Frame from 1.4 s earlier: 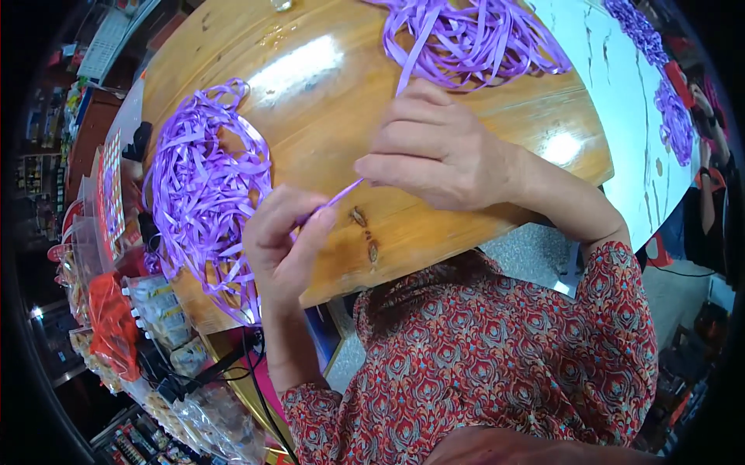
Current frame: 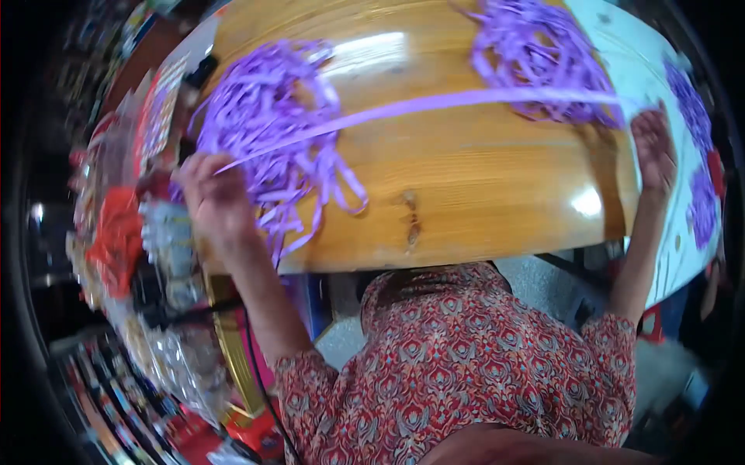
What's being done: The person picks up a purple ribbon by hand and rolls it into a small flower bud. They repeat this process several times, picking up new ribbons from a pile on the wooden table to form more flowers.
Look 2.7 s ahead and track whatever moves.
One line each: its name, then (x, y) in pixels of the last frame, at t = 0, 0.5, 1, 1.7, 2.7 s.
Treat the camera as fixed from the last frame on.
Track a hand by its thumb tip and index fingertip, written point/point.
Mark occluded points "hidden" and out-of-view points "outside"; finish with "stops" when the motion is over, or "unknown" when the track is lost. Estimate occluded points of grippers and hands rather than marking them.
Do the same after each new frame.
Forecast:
purple satin ribbon: (419, 105) (454, 173) (441, 181) (448, 127) (453, 147)
left hand: (182, 172)/(188, 171) (317, 150)/(322, 135) (380, 137)/(392, 132) (452, 140)/(440, 107) (432, 143)/(426, 120)
right hand: (663, 122)/(656, 99) (639, 83)/(629, 61) (463, 141)/(444, 104) (468, 134)/(457, 108) (482, 161)/(461, 91)

